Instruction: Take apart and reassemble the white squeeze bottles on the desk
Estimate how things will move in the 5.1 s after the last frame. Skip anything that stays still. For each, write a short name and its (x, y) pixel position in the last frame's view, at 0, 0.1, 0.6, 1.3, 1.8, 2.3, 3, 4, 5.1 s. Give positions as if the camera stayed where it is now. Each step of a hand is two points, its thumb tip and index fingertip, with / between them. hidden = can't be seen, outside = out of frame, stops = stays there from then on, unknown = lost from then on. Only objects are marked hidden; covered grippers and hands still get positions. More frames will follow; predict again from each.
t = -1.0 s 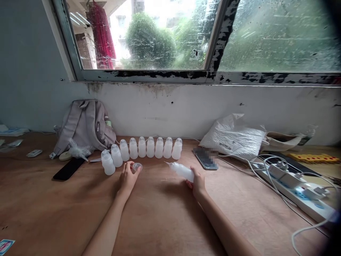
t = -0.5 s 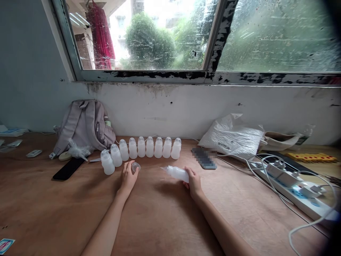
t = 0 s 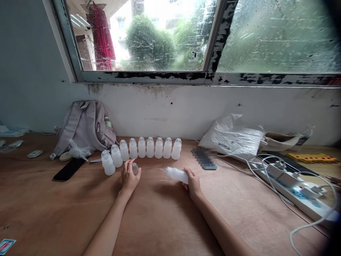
white squeeze bottle: (179, 175) (178, 176) (171, 186) (172, 179) (164, 178) (165, 178) (176, 167) (147, 180) (99, 175)
white screw ring: (168, 171) (168, 172) (161, 180) (161, 175) (151, 173) (151, 173) (157, 174) stops
clear pointed nozzle: (163, 170) (162, 170) (158, 178) (154, 172) (150, 171) (146, 170) (157, 171) stops
left hand: (139, 168)/(136, 160) (147, 170)/(142, 161) (173, 182)/(170, 172) (163, 169)/(166, 170) (151, 165)/(156, 169) (149, 165)/(155, 169) (162, 175)/(153, 167) (148, 181)/(139, 167) (105, 176)/(92, 164)
right hand: (184, 168)/(182, 172) (183, 168)/(180, 173) (171, 175)/(165, 183) (178, 174)/(175, 176) (173, 171)/(162, 177) (172, 176)/(169, 170) (183, 167)/(179, 168) (161, 182)/(156, 180) (164, 182)/(162, 183)

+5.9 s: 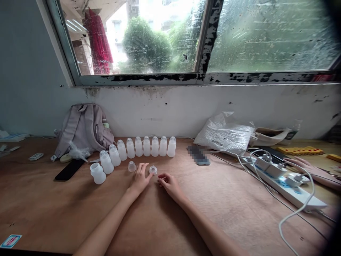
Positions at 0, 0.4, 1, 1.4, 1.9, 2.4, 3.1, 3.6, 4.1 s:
white squeeze bottle: (107, 164) (107, 164) (107, 164) (107, 164) (107, 164) (107, 164) (108, 165) (136, 167) (154, 178)
clear dome cap: (104, 154) (104, 154) (104, 154) (104, 154) (104, 154) (104, 154) (112, 155) (120, 155) hidden
white screw ring: (153, 171) (159, 170) (159, 172) (161, 170) (172, 167) (175, 169) stops
white screw ring: hidden hidden hidden hidden hidden hidden hidden (126, 158) (145, 170)
left hand: (152, 173)/(150, 164) (157, 168)/(158, 166) (155, 170)/(157, 170) (155, 168)/(156, 168) (151, 170)/(152, 164) (152, 170)/(153, 163) (109, 153)/(104, 152) (125, 150)/(123, 150) (143, 160)/(144, 165)
right hand: (160, 179)/(158, 178) (158, 174)/(158, 166) (158, 176)/(157, 168) (164, 174)/(161, 166) (173, 168)/(174, 164) (176, 169)/(178, 167) (174, 167)/(176, 160) (169, 164)/(167, 162) (154, 177)/(155, 177)

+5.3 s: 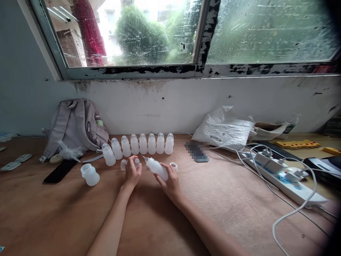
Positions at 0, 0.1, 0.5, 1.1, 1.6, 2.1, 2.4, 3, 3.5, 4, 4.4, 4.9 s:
white squeeze bottle: (159, 170) (161, 168) (160, 169) (159, 173) (155, 188) (149, 175) (150, 176) (151, 176) (155, 170) (167, 158) (157, 164) (134, 169)
white screw ring: (150, 163) (153, 161) (152, 163) (150, 164) (148, 177) (138, 172) (137, 172) (139, 172) (141, 168) (154, 176) stops
clear pointed nozzle: (145, 159) (149, 157) (148, 158) (145, 160) (143, 168) hidden hidden hidden hidden (153, 173) (154, 176) (154, 176)
left hand: (141, 162)/(138, 157) (146, 164)/(143, 158) (137, 164)/(133, 159) (144, 161)/(141, 153) (151, 167)/(151, 166) (140, 163)/(140, 165) (138, 163)/(139, 164) (138, 161)/(139, 165) (140, 162)/(141, 163) (159, 176)/(156, 170) (151, 164)/(146, 157) (133, 170)/(128, 164)
right hand: (158, 174)/(160, 164) (159, 172)/(162, 163) (159, 172)/(162, 163) (158, 172)/(157, 169) (151, 191)/(148, 188) (157, 171)/(153, 176) (160, 168)/(154, 171) (160, 169)/(154, 170) (163, 176)/(162, 166) (172, 162)/(171, 160) (162, 171)/(163, 164) (154, 177)/(153, 171)

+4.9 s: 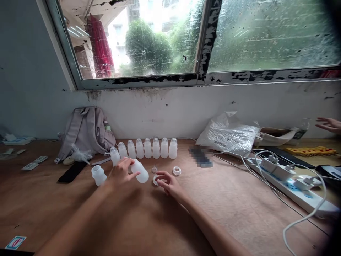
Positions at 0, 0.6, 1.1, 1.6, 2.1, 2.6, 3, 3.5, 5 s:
white squeeze bottle: (139, 171) (109, 169) (108, 167) stops
white screw ring: (156, 181) (156, 181) (155, 179) (156, 178) (152, 179) (146, 170) (147, 172) (151, 174) (175, 171)
clear pointed nozzle: (158, 179) (158, 179) (157, 178) (156, 177) (157, 178) (161, 166) (160, 170) hidden (161, 169)
left hand: (138, 172)/(134, 166) (111, 165)/(110, 163) (127, 170)/(129, 162) (159, 182)/(159, 174) (156, 182)/(157, 174) (150, 173)/(149, 167) (150, 175)/(149, 166) (154, 177)/(152, 168) (118, 150)/(114, 146)
right hand: (158, 179)/(157, 174) (161, 177)/(161, 174) (157, 178)/(157, 176) (160, 176)/(158, 177) (161, 178)/(155, 175) (165, 169)/(161, 167) (163, 169)/(162, 165) (153, 175)/(155, 171) (175, 169)/(175, 163)

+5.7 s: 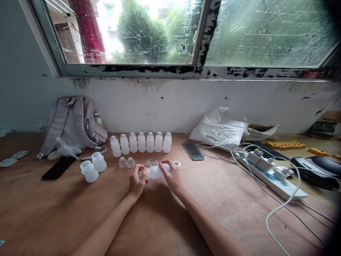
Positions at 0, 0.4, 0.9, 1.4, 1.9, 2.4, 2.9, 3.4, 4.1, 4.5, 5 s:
white squeeze bottle: (157, 171) (157, 177) (149, 182) (165, 166) (166, 166) (157, 173) (151, 173) (150, 172) (151, 171) (160, 160) (153, 164)
clear dome cap: (143, 173) (141, 178) (132, 181) (134, 164) (139, 163) stops
white screw ring: (148, 173) (147, 177) (138, 181) (155, 166) (157, 166) (148, 171) (142, 170) (141, 169) (140, 168) (146, 172) (148, 175)
clear pointed nozzle: hidden hidden hidden (150, 165) (152, 166) (144, 170) hidden hidden hidden (146, 170) (148, 173)
left hand: (146, 169)/(146, 172) (145, 167)/(145, 178) (143, 172)/(139, 183) (137, 165)/(131, 160) (141, 164)/(142, 156) (154, 172)/(150, 159) (142, 162)/(147, 165) (141, 161)/(144, 164) (139, 159)/(144, 164) (153, 175)/(150, 169) (151, 163)/(146, 156)
right hand: (161, 165)/(160, 166) (159, 175)/(157, 170) (150, 188)/(149, 181) (168, 163)/(170, 161) (169, 164)/(170, 160) (164, 163)/(161, 168) (150, 175)/(152, 167) (158, 165)/(149, 170) (157, 168)/(155, 164) (167, 160)/(164, 163) (161, 162)/(158, 166)

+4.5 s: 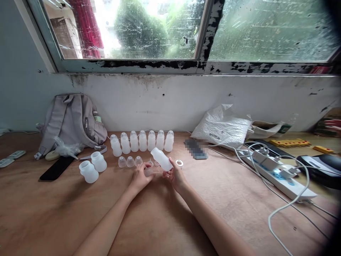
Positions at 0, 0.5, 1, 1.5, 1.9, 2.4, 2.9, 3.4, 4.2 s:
white squeeze bottle: (162, 159) (155, 163) (135, 158) (108, 153) stops
white screw ring: (148, 171) (150, 175) (150, 175) (150, 175) (150, 175) (147, 173) (152, 173) (155, 172) (162, 168)
left hand: (155, 174)/(152, 168) (153, 163)/(147, 155) (132, 159)/(128, 155) (111, 150)/(109, 148) (110, 152)/(107, 150) (150, 173)/(149, 166) (150, 169)/(152, 172) (150, 167)/(151, 169) (145, 165)/(145, 169)
right hand: (169, 158)/(166, 162) (164, 161)/(160, 165) (157, 168)/(155, 166) (159, 167)/(158, 167) (156, 173)/(154, 172) (151, 175)/(149, 169) (150, 178)/(150, 170) (153, 175)/(152, 165) (161, 168)/(161, 161)

